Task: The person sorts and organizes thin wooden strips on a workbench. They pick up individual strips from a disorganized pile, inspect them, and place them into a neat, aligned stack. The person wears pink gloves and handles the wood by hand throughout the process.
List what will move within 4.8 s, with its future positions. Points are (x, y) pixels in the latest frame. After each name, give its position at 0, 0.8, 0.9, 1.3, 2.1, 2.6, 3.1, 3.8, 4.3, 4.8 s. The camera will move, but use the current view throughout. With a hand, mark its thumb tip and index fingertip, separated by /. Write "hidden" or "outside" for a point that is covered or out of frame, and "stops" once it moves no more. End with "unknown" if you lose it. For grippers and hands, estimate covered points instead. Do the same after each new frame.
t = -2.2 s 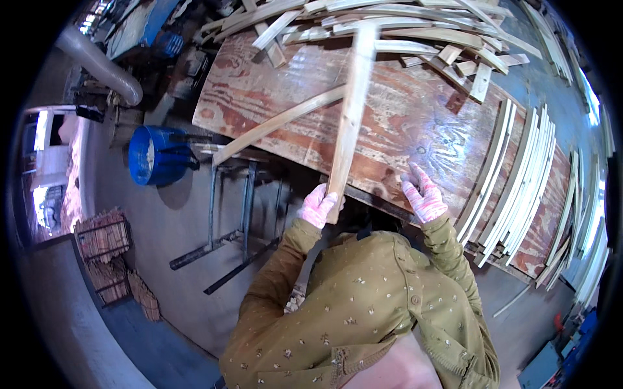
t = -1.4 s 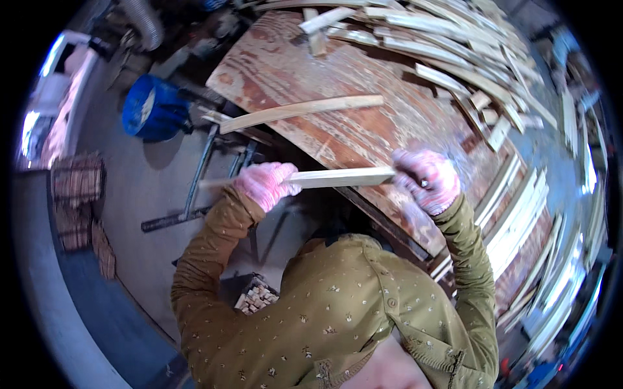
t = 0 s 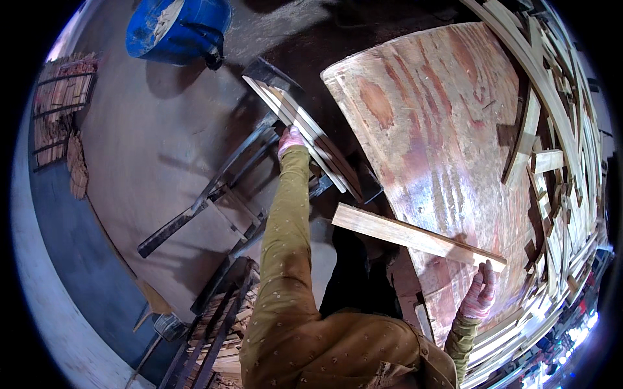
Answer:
curved tan wooden strip: (419, 238) (436, 237) (452, 247) (425, 171) (425, 138) (423, 124) stops
long pinkish wooden strip: hidden (561, 121) (561, 121) (561, 121) (554, 97) (555, 108) (480, 96) (494, 68) (508, 104) hidden
tan wooden strip: hidden (512, 84) (512, 84) (512, 84) (512, 84) (512, 84) (512, 55) (501, 87) (496, 64) hidden
left hand: (299, 122)/(293, 127) (388, 231)/(407, 210) (391, 250)/(402, 230) (409, 271)/(410, 260) (466, 217)/(458, 204) (511, 137)/(495, 141) (502, 89)/(488, 90) (493, 60)/(502, 59) (516, 109)/(520, 116) unknown
right hand: (478, 278)/(487, 266) (464, 275)/(485, 262) (475, 293)/(501, 289) (460, 306)/(482, 301) (552, 161)/(574, 148) (542, 187)/(547, 176) (533, 111)/(531, 103) (519, 21)/(527, 35) (534, 86)/(532, 99) unknown

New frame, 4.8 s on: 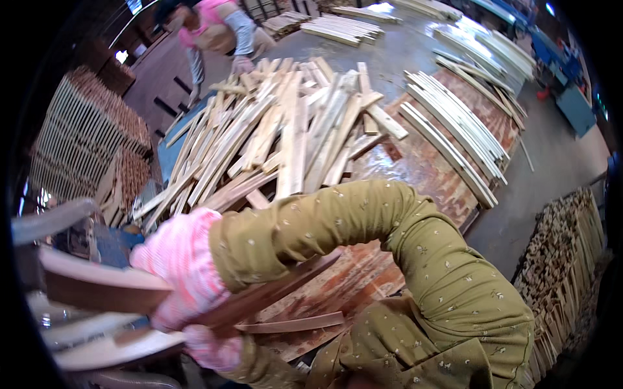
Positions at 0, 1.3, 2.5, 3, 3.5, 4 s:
long pinkish wooden strip: (214, 319) (339, 204) (437, 153) (440, 143) (453, 129) hidden
tan wooden strip: (136, 290) (351, 197) (423, 147) (478, 113) (473, 117) (375, 214)
left hand: (225, 297)/(216, 286) (317, 196)/(329, 186) (448, 151)/(432, 143) (447, 135)/(423, 130) (455, 125)/(447, 131) (440, 197)/(415, 205)
right hand: (171, 322)/(170, 287) (397, 234)/(389, 210) (476, 179)/(459, 177) (497, 144)/(493, 140) (497, 143)/(492, 138) (469, 218)/(454, 206)

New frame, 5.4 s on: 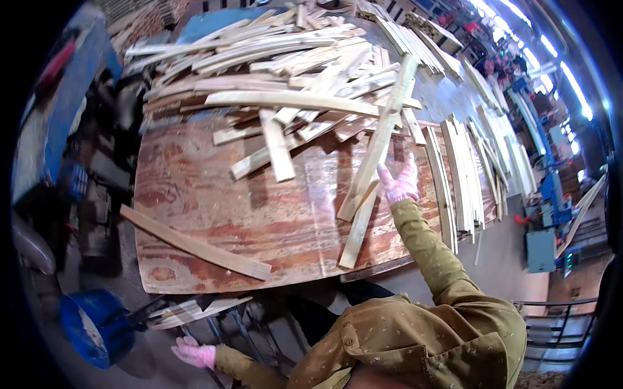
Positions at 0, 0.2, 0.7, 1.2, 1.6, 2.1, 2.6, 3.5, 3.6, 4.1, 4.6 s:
long pale wooden strip: (382, 136) (379, 131) (323, 186) (301, 181) (279, 169) (306, 164) (289, 166) (294, 145) (310, 144) (459, 148) (459, 164)
curved pale wooden strip: (297, 100) (297, 100) (305, 95) (280, 222) (242, 215) (262, 181) (260, 171) (260, 151) (270, 151) (420, 147) (441, 167)
pale wooden strip: hidden hidden hidden (340, 77) (355, 109) (342, 174) (351, 184) (516, 185) (515, 183) (509, 174) (509, 174)
left hand: (176, 347)/(174, 341) (261, 252)/(249, 231) (345, 218)/(339, 214) (336, 214)/(324, 214) (315, 222)/(303, 219) (326, 210)/(307, 206) (312, 204)/(278, 199) (319, 210)/(285, 200) (337, 209)/(304, 199) (456, 199)/(441, 184) (456, 188)/(446, 182)
right hand: (380, 169)/(413, 156) (356, 157)/(370, 152) (352, 99)/(348, 72) (341, 145)/(333, 114) (351, 171)/(343, 171) (355, 194)/(360, 170) (382, 220)/(368, 208) (508, 184)/(507, 182) (489, 175)/(492, 170) (464, 190)/(482, 180) (473, 199)/(478, 200)

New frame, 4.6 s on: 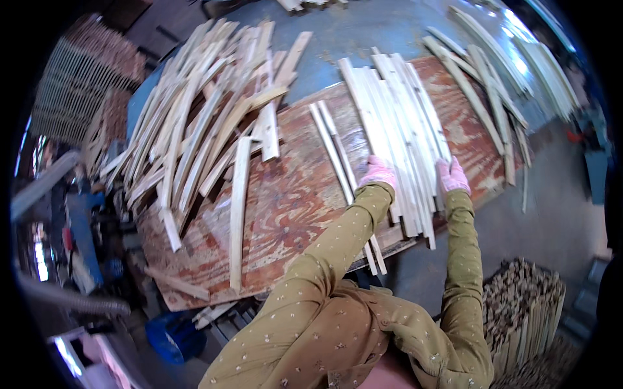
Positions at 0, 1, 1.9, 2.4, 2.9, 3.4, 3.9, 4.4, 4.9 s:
curved cream wooden strip: (238, 214) (272, 178) (300, 159) (297, 178) (372, 140) (362, 158) (379, 164) (366, 175) (379, 158)
long whitish wooden strip: hidden (212, 119) (284, 151) (308, 173) (380, 140) (368, 158) (385, 161) hidden hidden
light tan wooden strip: hidden (226, 138) (265, 148) (296, 178) (372, 143) (359, 159) (376, 163) hidden hidden
knotted pale wooden strip: hidden hidden (217, 150) (217, 150) (233, 157) (314, 157) (353, 159) (351, 172) (373, 158)
left hand: (389, 165)/(375, 159) (201, 161)/(185, 150) (274, 185)/(255, 176) (239, 192)/(220, 179) (250, 197)/(245, 185) (322, 201)/(313, 186) (364, 194)/(349, 189) (380, 202)/(355, 194) (402, 190)/(389, 192)
right hand: (442, 163)/(459, 158) (254, 203)/(254, 195) (273, 191)/(278, 176) (284, 191)/(287, 182) (361, 152)/(387, 132) (346, 166)/(367, 153) (362, 164)/(383, 149) (389, 196)/(400, 165) (411, 199)/(416, 178)

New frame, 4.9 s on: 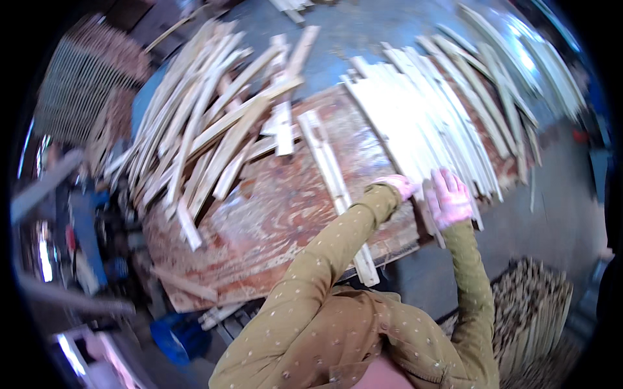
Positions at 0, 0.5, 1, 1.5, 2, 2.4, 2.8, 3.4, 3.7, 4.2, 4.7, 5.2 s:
brown knotted wooden strip: (226, 156) (233, 163) (290, 188) (348, 184) (336, 183) (329, 197) (320, 184) (353, 188) (347, 188) stops
pair of curved wooden strips: (337, 193) (337, 193) (349, 193) (363, 187) (368, 186) (398, 156) (360, 168) (361, 186) (356, 185) stops
cream wooden strip: hidden hidden (212, 176) (212, 176) (212, 176) (212, 176) (212, 176) (212, 176) (210, 179) (240, 174) (240, 166) (296, 148)
long curved wooden strip: hidden (198, 127) (198, 127) (198, 127) (198, 127) (198, 127) (198, 127) (198, 127) (198, 127) (196, 131) (249, 161) (307, 148)
curved beige wooden strip: hidden hidden hidden hidden hidden hidden hidden (243, 118) (243, 118) (243, 118) (243, 118) (238, 131)
pinkish wooden strip: hidden hidden hidden hidden hidden hidden hidden hidden hidden hidden (149, 187) (172, 185)
left hand: (418, 188)/(404, 190) (242, 171)/(229, 163) (301, 187)/(294, 181) (362, 166)/(341, 167) (335, 169)/(327, 165) (337, 193)/(321, 176) (330, 184)/(317, 173) (344, 208)/(349, 198) (216, 182)/(209, 169) (193, 152)/(172, 149) (258, 234)/(258, 219) (213, 160)/(206, 145)
right hand: (428, 197)/(432, 176) (389, 199)/(392, 172) (349, 205)/(366, 177) (356, 203)/(375, 178) (367, 199)/(381, 177) (399, 178)/(403, 153) (369, 131)/(363, 131) (354, 187)/(371, 157) (344, 189)/(355, 159) (242, 212)/(244, 202) (253, 193)/(258, 192) (293, 205)/(299, 192)

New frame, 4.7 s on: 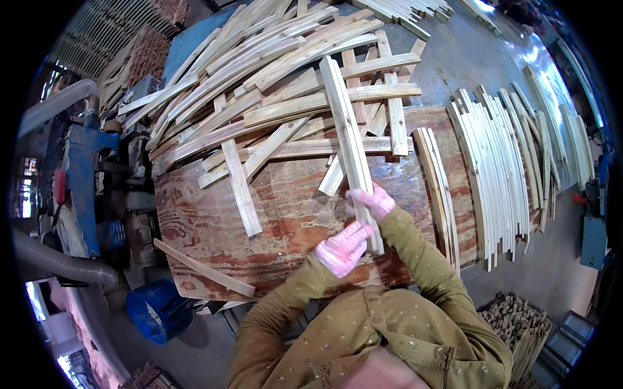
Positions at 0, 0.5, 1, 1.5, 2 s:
cream wooden strip: (352, 156) (427, 159) (390, 170) (487, 156) (461, 187)
long curved wooden strip: (348, 151) (420, 160) (379, 166) (467, 149) (447, 184)
curved beige wooden strip: (326, 100) (324, 111) (368, 180) (459, 150) (442, 186)
pinkish wooden strip: (200, 146) (227, 150) (344, 281) (368, 266) (360, 254)
left hand: (360, 237)/(365, 220) (292, 134)/(284, 114) (367, 219)/(372, 225) (376, 214)/(364, 207) (351, 277)/(340, 249)
right hand: (356, 189)/(349, 187) (417, 215)/(408, 201) (378, 192)/(374, 189) (466, 215)/(476, 188) (459, 225)/(475, 210)

